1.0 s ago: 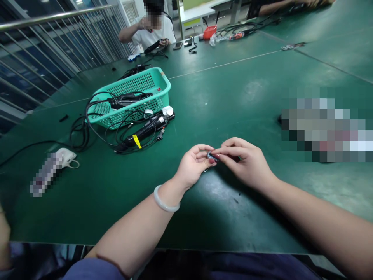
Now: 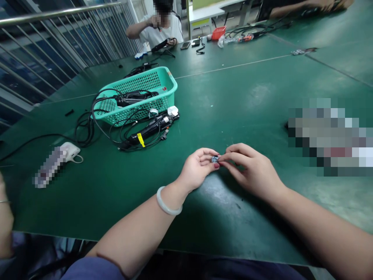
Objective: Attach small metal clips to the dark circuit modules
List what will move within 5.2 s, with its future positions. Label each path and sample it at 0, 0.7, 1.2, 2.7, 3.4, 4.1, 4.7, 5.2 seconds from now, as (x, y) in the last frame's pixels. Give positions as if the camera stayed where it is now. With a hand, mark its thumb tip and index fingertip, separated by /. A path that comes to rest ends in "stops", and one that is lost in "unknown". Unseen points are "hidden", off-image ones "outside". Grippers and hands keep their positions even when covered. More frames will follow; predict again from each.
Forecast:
small dark circuit module: (214, 159) (202, 146) (208, 150) (203, 149) (207, 148) (214, 155) (216, 157) (213, 157)
left hand: (225, 165)/(217, 156) (206, 149)/(201, 144) (213, 152)/(209, 144) (202, 146)/(201, 143) (210, 151)/(207, 143) (220, 161)/(211, 152) (222, 163)/(214, 154) (218, 160)/(212, 152)
right hand: (224, 162)/(218, 161) (235, 151)/(228, 143) (219, 159)/(219, 163) (212, 171)/(208, 170) (216, 163)/(216, 166) (223, 155)/(223, 158) (224, 156)/(222, 157) (226, 159)/(216, 157)

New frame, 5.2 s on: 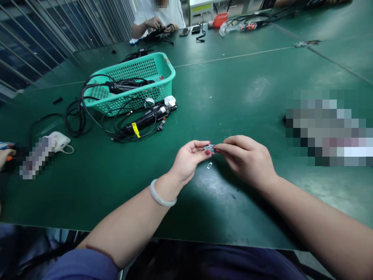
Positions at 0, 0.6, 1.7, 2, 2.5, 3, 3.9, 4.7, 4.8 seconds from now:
small dark circuit module: (209, 149) (205, 143) (205, 143) (205, 143) (208, 145) (212, 150) (199, 141) (148, 167) (151, 168)
rectangular silver metal clip: (209, 166) (204, 169) (213, 157) (211, 158) (225, 147) hidden hidden hidden hidden
left hand: (214, 151)/(208, 144) (205, 145)/(202, 139) (208, 144)/(204, 138) (208, 143)/(204, 138) (212, 147)/(206, 140) (218, 154)/(212, 145) (197, 141)/(199, 135) (154, 169)/(153, 164) (156, 170)/(156, 165)
right hand: (222, 150)/(213, 149) (206, 168)/(206, 168) (218, 155)/(217, 158) (216, 155)/(215, 157) (231, 144)/(225, 148) (223, 146)/(218, 150) (218, 148)/(214, 139) (216, 150)/(210, 143) (217, 149)/(210, 142)

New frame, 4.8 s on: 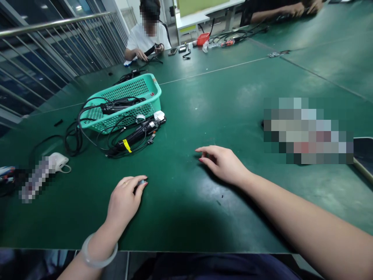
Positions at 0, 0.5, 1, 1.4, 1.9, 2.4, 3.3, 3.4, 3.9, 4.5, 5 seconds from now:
small dark circuit module: hidden hidden (196, 158) (191, 153) (195, 153) (198, 155) (197, 156) (197, 156) (194, 154) (191, 152) (199, 159)
left hand: (147, 183)/(147, 178) (175, 159)/(176, 157) (195, 153)/(197, 152) (195, 155)/(195, 148) (200, 157)/(199, 146) (202, 160)/(201, 145) (202, 160)/(201, 146) (201, 160)/(201, 147) (200, 159)/(197, 145) (194, 154)/(194, 146) (205, 166)/(197, 156)
right hand: (201, 159)/(195, 153) (201, 159)/(195, 155) (204, 165)/(201, 161) (207, 165)/(202, 166) (201, 155)/(200, 155) (199, 151)/(201, 153) (200, 153)/(203, 156) (200, 153)/(203, 156) (207, 151)/(204, 153) (212, 158)/(211, 163) (204, 155)/(204, 159)

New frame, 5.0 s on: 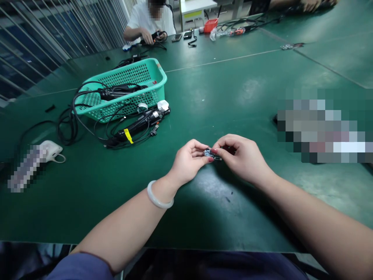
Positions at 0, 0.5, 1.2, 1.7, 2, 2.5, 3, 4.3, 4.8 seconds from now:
small dark circuit module: (208, 153) (209, 155) (207, 156) (198, 144) (197, 144) (201, 147) (206, 151) (203, 149) (204, 153)
left hand: (215, 160)/(205, 150) (217, 162)/(206, 152) (219, 163)/(206, 153) (203, 146)/(195, 142) (201, 145)/(195, 141) (206, 150)/(202, 142) (212, 154)/(209, 145) (208, 152)/(203, 143) (215, 160)/(204, 150)
right hand: (215, 148)/(214, 153) (217, 149)/(216, 154) (213, 151)/(210, 156) (213, 156)/(210, 154) (208, 154)/(207, 157) (213, 148)/(211, 153) (214, 148)/(213, 155) (218, 151)/(218, 154) (215, 154)/(211, 157)

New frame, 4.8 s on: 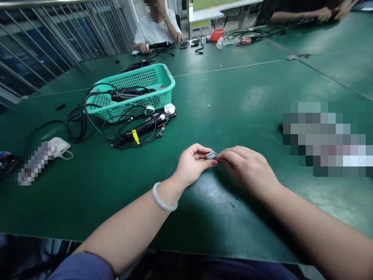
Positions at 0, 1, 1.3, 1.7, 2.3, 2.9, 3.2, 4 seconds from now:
rectangular silver metal clip: (224, 162) (224, 162) (224, 162) (221, 160) (220, 156) (219, 156) (222, 159) hidden
left hand: (222, 164)/(210, 153) (218, 160)/(210, 150) (217, 159)/(209, 150) (214, 155)/(207, 148) (215, 155)/(207, 148) (215, 156)/(208, 148) (216, 157)/(210, 149) (221, 163)/(214, 153)
right hand: (222, 157)/(217, 161) (221, 154)/(216, 154) (221, 154)/(216, 153) (226, 157)/(225, 161) (228, 158)/(222, 161) (223, 158)/(216, 157) (225, 158)/(223, 158) (224, 153)/(219, 157)

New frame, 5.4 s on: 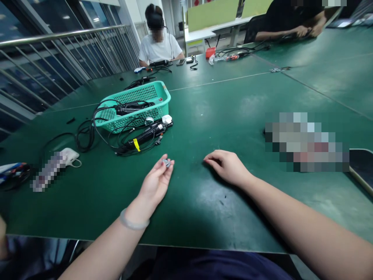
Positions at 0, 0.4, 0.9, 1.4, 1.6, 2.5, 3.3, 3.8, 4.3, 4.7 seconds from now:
small dark circuit module: (167, 163) (142, 173) (147, 175) hidden hidden hidden hidden hidden hidden hidden
small dark circuit module: hidden hidden hidden hidden (190, 152) (192, 158) (203, 161) (203, 162) (202, 163) (194, 154)
left hand: (166, 164)/(166, 156) (146, 175)/(143, 170) (149, 176)/(149, 171) (196, 157)/(194, 156) (196, 151)/(194, 151) (192, 152)/(195, 152) (207, 167)/(207, 152) (205, 168)/(207, 153) (207, 169)/(209, 156) (196, 155)/(196, 148)
right hand: (207, 160)/(204, 163) (207, 160)/(204, 163) (206, 161)/(202, 164) (207, 160)/(204, 163) (209, 158)/(205, 161) (207, 164)/(204, 165) (209, 158)/(206, 161) (206, 160)/(205, 164) (206, 160)/(207, 165) (221, 165)/(221, 167)

